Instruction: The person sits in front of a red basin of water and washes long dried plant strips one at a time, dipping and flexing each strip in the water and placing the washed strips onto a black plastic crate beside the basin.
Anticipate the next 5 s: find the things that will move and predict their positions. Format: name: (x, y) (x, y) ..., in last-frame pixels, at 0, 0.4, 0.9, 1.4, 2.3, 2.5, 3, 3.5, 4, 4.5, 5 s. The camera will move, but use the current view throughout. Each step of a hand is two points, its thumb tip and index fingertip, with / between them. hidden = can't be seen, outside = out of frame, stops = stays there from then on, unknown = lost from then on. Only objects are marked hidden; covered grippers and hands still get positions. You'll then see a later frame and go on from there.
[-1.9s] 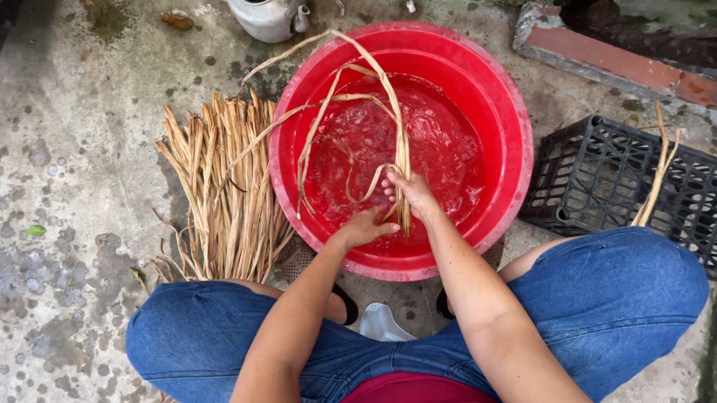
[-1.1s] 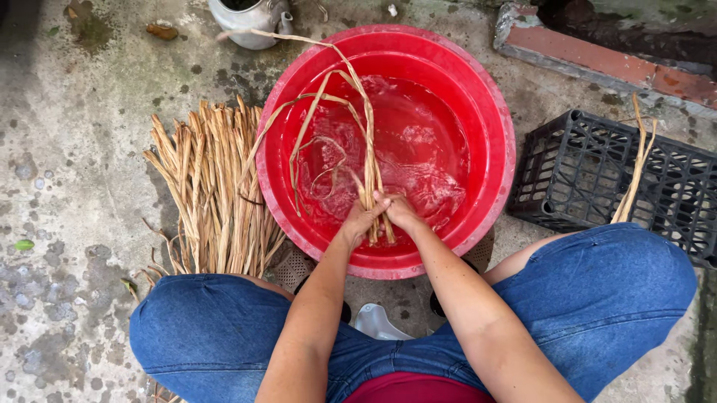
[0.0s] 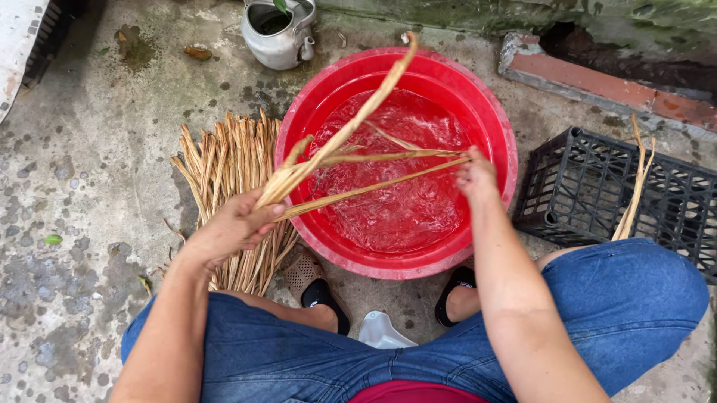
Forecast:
bunch of dried plant strips: (353, 151) (343, 136) (314, 148) (341, 183) (336, 190) (354, 190) (352, 199) (351, 184) (350, 169) (377, 178) (361, 185)
left hand: (282, 211)/(288, 214) (234, 200)/(243, 202) (255, 184)/(272, 191) (258, 217)/(269, 209) (254, 213)/(263, 198) (284, 214)/(290, 203) (296, 228)/(300, 223) (233, 216)/(243, 216) (238, 207)/(243, 201) (308, 230)/(296, 227) (265, 222)/(266, 220)
right hand: (473, 141)/(463, 152) (567, 82)/(554, 85) (403, 125)/(383, 139) (410, 134)/(401, 146) (396, 125)/(384, 133) (312, 179)/(317, 203) (374, 149)/(366, 156) (498, 99)/(488, 102) (522, 99)/(515, 100) (322, 173)/(320, 185) (469, 113)/(460, 121)

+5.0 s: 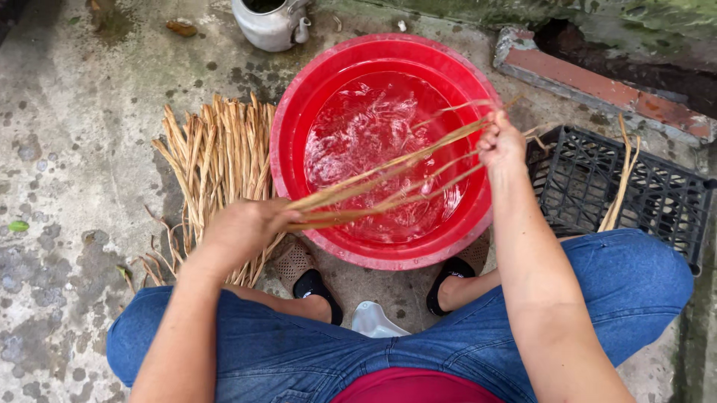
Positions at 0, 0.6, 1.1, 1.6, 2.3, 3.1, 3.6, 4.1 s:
bunch of dried plant strips: (392, 179) (411, 153) (426, 154) (406, 178) (369, 159) (424, 140) (375, 150) (399, 129)
left hand: (300, 218)/(298, 215) (280, 189)/(280, 187) (345, 212)/(333, 209) (308, 231)/(309, 228) (211, 207)/(212, 210) (318, 172)/(310, 151) (340, 158)/(324, 127) (408, 131)/(415, 127)
right hand: (499, 107)/(490, 114) (622, 103)/(604, 102) (352, 181)/(332, 196) (436, 141)/(431, 144) (596, 105)/(610, 119) (363, 199)/(364, 195) (365, 149)/(363, 157) (406, 100)/(405, 104)

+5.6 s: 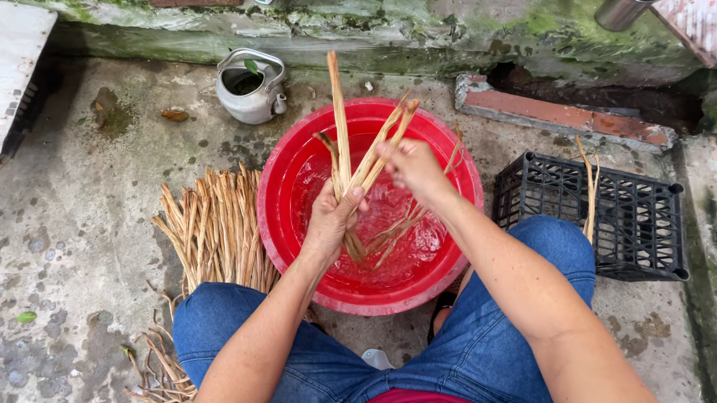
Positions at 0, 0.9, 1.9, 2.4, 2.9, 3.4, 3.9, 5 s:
bunch of dried plant strips: (353, 201) (364, 200) (371, 203) (369, 200) (378, 207) (369, 190) (391, 214) (361, 144)
left hand: (361, 188)/(359, 183) (366, 198)/(368, 195) (359, 204)/(369, 206) (360, 208)/(359, 190) (368, 213)/(372, 202) (361, 204)/(361, 199) (380, 236)/(380, 234) (345, 199)/(335, 175)
right hand: (384, 143)/(382, 157) (414, 124)/(408, 125) (401, 144)/(394, 153) (418, 140)/(409, 145) (424, 131)/(415, 140) (365, 187)/(361, 176) (473, 109)/(470, 105) (393, 230)/(394, 217)

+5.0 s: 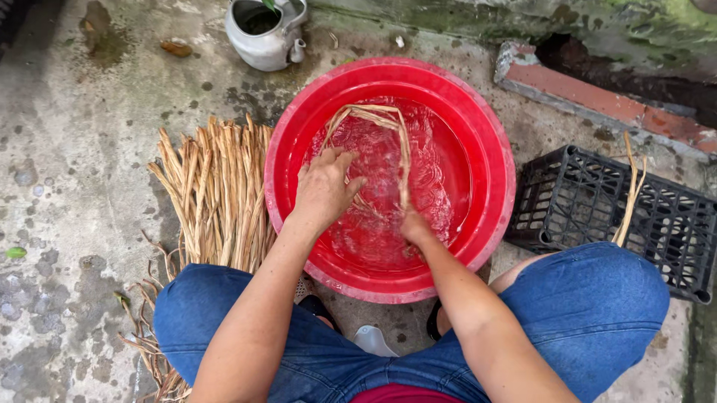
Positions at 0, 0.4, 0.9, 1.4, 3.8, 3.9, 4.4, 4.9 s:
bunch of dried plant strips: (381, 114) (382, 126) (392, 135) (371, 175) hidden (684, 141) (715, 167) outside
left hand: (363, 184)/(355, 155) (366, 212)/(358, 195) (386, 198)/(389, 203) (329, 135)/(334, 124) (342, 167)/(347, 161) (340, 170)/(345, 164) (330, 179)/(334, 172) (328, 184)/(331, 176)
right hand: (403, 215)/(405, 201) (419, 202)/(422, 206) (366, 236)/(367, 239) (467, 220)/(475, 218) unknown

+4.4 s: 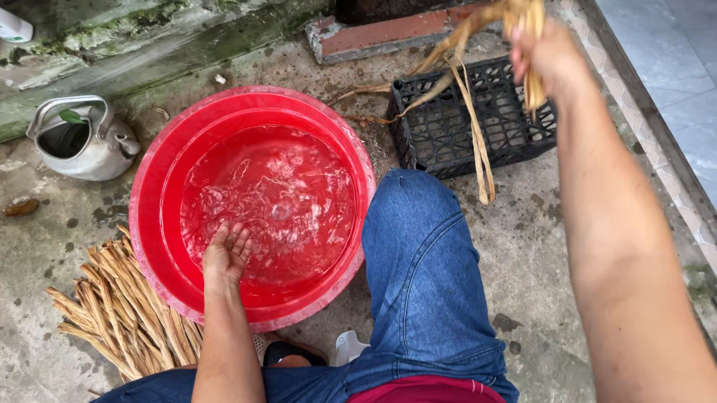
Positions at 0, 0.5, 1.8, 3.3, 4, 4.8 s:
bunch of dried plant strips: (476, 28) (568, 53) (485, 98) (394, 114) stops
small bunch of dried plant strips: hidden hidden hidden hidden (90, 311) (181, 247)
left hand: (223, 228)/(228, 220) (222, 233)/(225, 224) (221, 245)/(224, 238) (188, 323)/(179, 336) (94, 344)/(81, 343) (167, 266)/(149, 247)
right hand: (517, 27)/(514, 35) outside (479, 173)/(479, 174) (307, 200)/(295, 176) (308, 213)/(291, 186) (239, 234)/(229, 224)

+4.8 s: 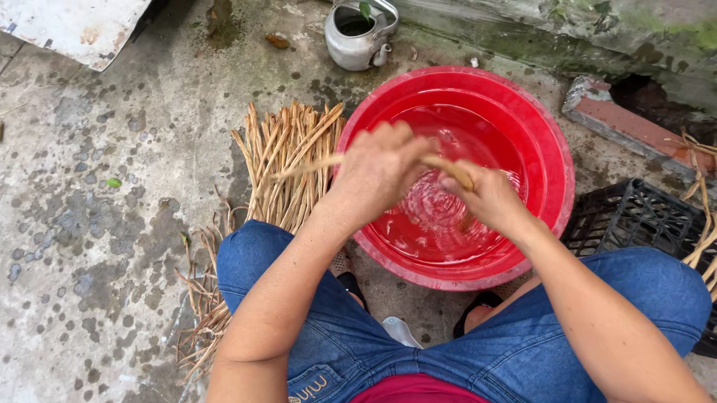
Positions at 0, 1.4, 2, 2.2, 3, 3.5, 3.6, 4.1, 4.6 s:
small bunch of dried plant strips: (420, 161) (450, 132) (467, 119) (484, 128) (475, 148) (489, 194) (476, 190) (473, 129) (482, 172)
left hand: (430, 167)/(439, 145) (420, 214)/(409, 194) (437, 197)/(432, 202) (446, 204)/(437, 215) (422, 196)/(424, 199) (419, 210)/(413, 227) (396, 194)/(395, 211) (406, 200)/(408, 196) (410, 222)/(404, 233)
right hand: (445, 187)/(439, 173) (430, 181)/(426, 186) (444, 165)/(430, 178) (462, 168)/(450, 179) (447, 159)/(432, 156) (526, 170)/(519, 170) (547, 172)/(536, 170) (456, 162)/(434, 163) (466, 172)/(459, 171)

